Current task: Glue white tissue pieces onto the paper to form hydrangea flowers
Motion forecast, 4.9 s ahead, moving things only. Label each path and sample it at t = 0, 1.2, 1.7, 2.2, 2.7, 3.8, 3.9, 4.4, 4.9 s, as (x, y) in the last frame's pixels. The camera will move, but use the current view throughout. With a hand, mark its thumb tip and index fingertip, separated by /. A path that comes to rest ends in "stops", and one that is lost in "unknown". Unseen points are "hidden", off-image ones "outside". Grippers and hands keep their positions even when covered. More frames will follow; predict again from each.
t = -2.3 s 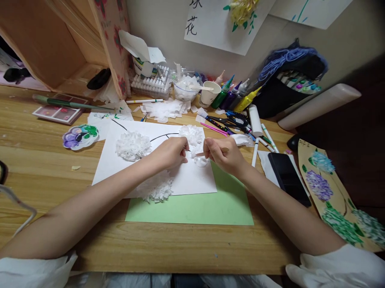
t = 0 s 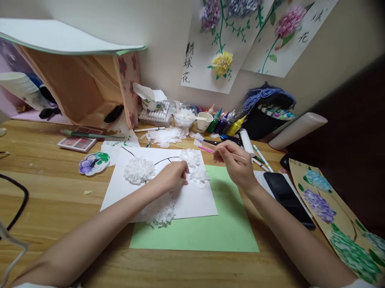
wooden craft stick: (227, 154) (185, 136) (213, 150) (223, 174) (220, 188) (219, 182) (218, 183) (218, 181) (217, 178)
small white tissue piece: hidden (177, 137) (199, 144) (204, 178) (200, 180) stops
left hand: (186, 182)/(188, 174) (184, 183)/(187, 175) (189, 173)/(185, 161) (200, 179)/(197, 181) (197, 177)/(196, 178) (186, 184)/(184, 181) stops
right hand: (220, 146)/(213, 154) (184, 141)/(181, 144) (205, 159)/(207, 157) (215, 178)/(213, 179) (219, 180)/(220, 197) (216, 169)/(221, 192) (214, 170)/(219, 193) (216, 166)/(219, 190) (217, 165)/(217, 187)

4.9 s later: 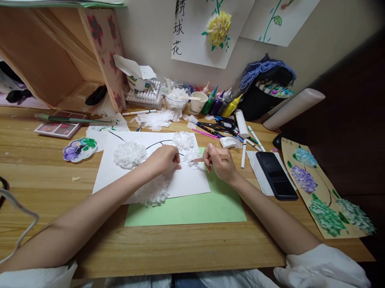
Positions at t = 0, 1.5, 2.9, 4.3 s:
wooden craft stick: (209, 158) (197, 123) (216, 176) (208, 157)
small white tissue piece: hidden (189, 122) (192, 166) (191, 162)
left hand: (179, 167)/(177, 164) (177, 168)/(177, 165) (189, 164)/(187, 166) (183, 169)/(179, 167)
right hand: (209, 145)/(208, 167) (193, 130)/(191, 130) (221, 170)/(212, 184) (208, 143)/(205, 165)

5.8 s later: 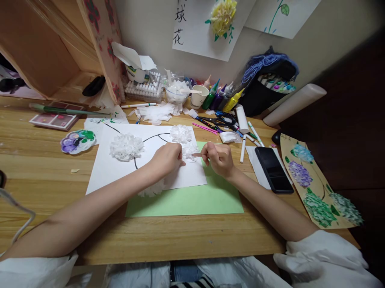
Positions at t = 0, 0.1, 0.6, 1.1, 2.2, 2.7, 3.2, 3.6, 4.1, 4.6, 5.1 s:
wooden craft stick: (208, 154) (208, 155) (217, 158) (212, 161) (207, 142) (219, 146) (219, 146) (220, 147) (229, 145) (228, 157) (225, 162)
small white tissue piece: hidden hidden hidden hidden hidden hidden (157, 110) (156, 109) (198, 150) (199, 152) (201, 152)
left hand: (183, 163)/(179, 161) (183, 163)/(179, 161) (185, 156)/(187, 157) (187, 154)/(185, 156) (181, 166)/(174, 162) (156, 124)/(155, 125) (151, 113)/(152, 114) (150, 109)/(152, 112) (199, 147)/(197, 149) (196, 146)/(193, 148) (197, 145)/(193, 147)
right hand: (208, 144)/(206, 163) (206, 143)/(205, 162) (221, 144)/(213, 165) (213, 152)/(210, 170) (209, 122)/(205, 146) (226, 135)/(215, 149) (226, 135)/(215, 149) (227, 135)/(215, 149) (239, 135)/(224, 146) (238, 147)/(225, 165) (232, 154)/(220, 170)

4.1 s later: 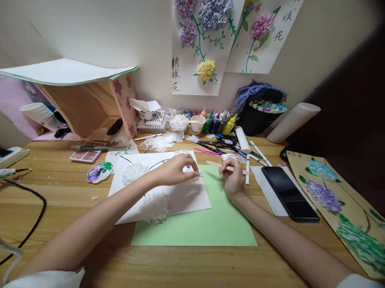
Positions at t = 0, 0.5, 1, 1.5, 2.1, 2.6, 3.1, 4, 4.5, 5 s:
wooden craft stick: (227, 168) (226, 181) (224, 186) (218, 183) (211, 168) (216, 171) (211, 167) (213, 170) (211, 167) (223, 161)
left hand: (197, 172)/(197, 174) (197, 171)/(195, 172) (198, 170)/(195, 171) (185, 193)/(184, 197) (184, 193)/(186, 198) (184, 193)/(186, 198) (184, 193)/(186, 198) (185, 192)/(186, 198) (184, 192)/(185, 198) (181, 186)/(183, 190)
right hand: (235, 158)/(224, 169) (233, 171)/(225, 189) (228, 178)/(221, 194) (218, 175)/(215, 190) (208, 154)/(209, 174) (214, 157)/(216, 178) (209, 153)/(210, 173) (209, 157)/(212, 177) (208, 155)/(208, 174) (229, 146)/(224, 164)

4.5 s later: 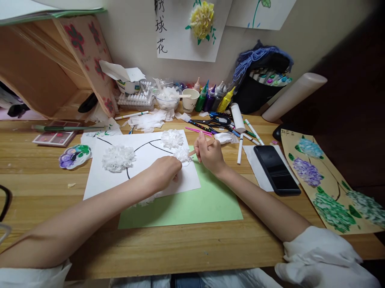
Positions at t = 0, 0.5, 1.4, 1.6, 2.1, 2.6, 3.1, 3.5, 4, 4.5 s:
wooden craft stick: (202, 148) (215, 141) (210, 143) (210, 144) (211, 144) (215, 142) (215, 146) (214, 148) (209, 148) (215, 148)
small white tissue piece: hidden hidden (155, 115) (155, 116) (154, 111) (167, 115) (192, 158) (188, 156) stops
left hand: (172, 175)/(174, 181) (169, 169)/(171, 173) (149, 115)/(152, 115) (148, 113)/(153, 112) (150, 108)/(152, 108) (168, 115)/(167, 117) (191, 152)/(192, 154) (181, 153)/(180, 152) (160, 161)/(164, 166) (160, 161)/(164, 166)
right hand: (199, 134)/(198, 156) (223, 123)/(216, 145) (217, 129)/(210, 147) (218, 129)/(210, 147) (217, 129)/(209, 147) (224, 127)/(215, 145) (228, 125)/(222, 148) (219, 130)/(212, 153) (215, 134)/(208, 155) (220, 131)/(215, 156)

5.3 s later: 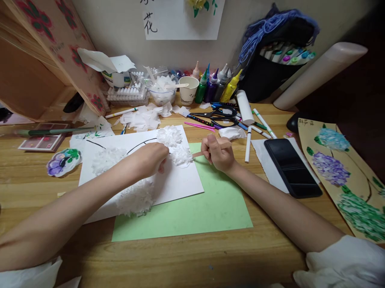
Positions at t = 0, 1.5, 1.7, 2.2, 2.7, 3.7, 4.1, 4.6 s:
wooden craft stick: (212, 150) (214, 141) (212, 143) (216, 141) (215, 140) (202, 143) (199, 138) (191, 130)
small white tissue piece: hidden hidden (149, 115) (151, 118) (152, 114) (182, 151) (177, 147) (176, 145)
left hand: (157, 164)/(161, 169) (144, 134)/(147, 138) (147, 124)/(147, 117) (146, 114)/(145, 115) (146, 111)/(146, 113) (149, 170)/(167, 164) (145, 166)/(169, 161) (144, 174)/(167, 165)
right hand: (208, 136)/(208, 161) (227, 120)/(217, 145) (223, 123)/(214, 147) (227, 122)/(216, 146) (226, 122)/(217, 144) (206, 129)/(204, 152) (197, 125)/(203, 150) (185, 117)/(198, 141)

